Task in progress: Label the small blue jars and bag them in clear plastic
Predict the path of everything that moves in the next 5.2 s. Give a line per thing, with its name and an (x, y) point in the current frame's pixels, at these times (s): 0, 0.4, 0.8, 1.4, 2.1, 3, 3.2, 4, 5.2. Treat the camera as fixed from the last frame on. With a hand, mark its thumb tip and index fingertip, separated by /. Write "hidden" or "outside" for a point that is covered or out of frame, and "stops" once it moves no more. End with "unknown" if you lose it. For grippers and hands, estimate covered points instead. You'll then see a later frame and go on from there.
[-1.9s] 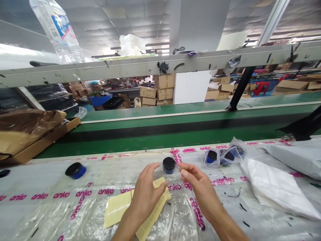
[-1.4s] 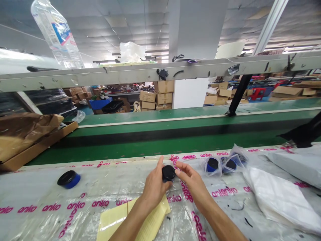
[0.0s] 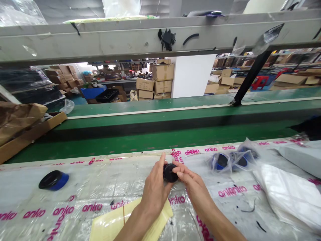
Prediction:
left hand: (172, 177)/(164, 153) (171, 179)/(164, 154) (171, 178)/(164, 153) (171, 177)/(165, 154) (170, 178)/(164, 154) (165, 179)/(164, 154) (165, 179)/(163, 154) (165, 181)/(163, 155) (169, 179)/(167, 157)

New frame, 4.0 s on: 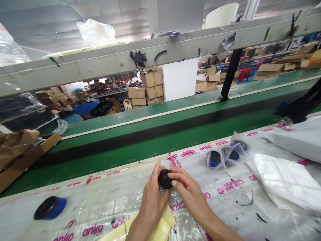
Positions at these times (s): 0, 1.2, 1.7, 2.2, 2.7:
left hand: (165, 189)/(159, 163) (168, 186)/(163, 164) (166, 187)/(157, 160) (167, 186)/(152, 159) (166, 188)/(154, 160)
right hand: (173, 181)/(167, 178) (170, 176)/(171, 172) (175, 172)/(171, 169) (162, 194)/(161, 171) (168, 188)/(170, 167)

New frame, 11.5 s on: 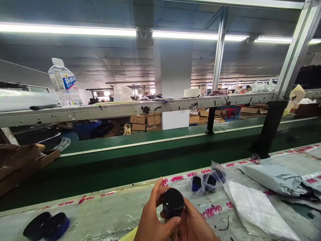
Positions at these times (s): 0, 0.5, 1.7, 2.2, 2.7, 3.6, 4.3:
small blue jar with black lid: (173, 204) (178, 219) hidden hidden (173, 208) (166, 212) (163, 207)
left hand: (173, 222)/(161, 179) (185, 237)/(175, 194) unknown
right hand: (174, 193)/(163, 212) (184, 187)/(180, 183) unknown

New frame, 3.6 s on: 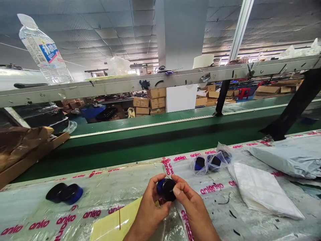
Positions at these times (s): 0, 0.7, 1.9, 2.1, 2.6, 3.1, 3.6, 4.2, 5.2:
small blue jar with black lid: (166, 189) (164, 184) stops
left hand: (172, 203)/(166, 177) (170, 194)/(164, 174) (167, 193)/(162, 174) (167, 193)/(161, 174) (167, 194)/(161, 175) (167, 193)/(161, 174) stops
right hand: (176, 188)/(174, 195) (171, 182)/(167, 188) (169, 184)/(165, 186) (168, 184)/(165, 188) (169, 184)/(165, 182) (170, 185)/(165, 183) (171, 185)/(166, 183) (170, 185)/(165, 183) (169, 191)/(163, 182)

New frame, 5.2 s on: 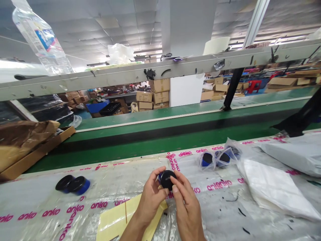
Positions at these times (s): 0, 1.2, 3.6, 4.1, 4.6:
small blue jar with black lid: (167, 179) (167, 182) (224, 176) stops
right hand: (175, 186)/(168, 177) (175, 175)/(173, 174) (269, 197)/(263, 186) (275, 194)/(269, 189) (278, 192)/(277, 198)

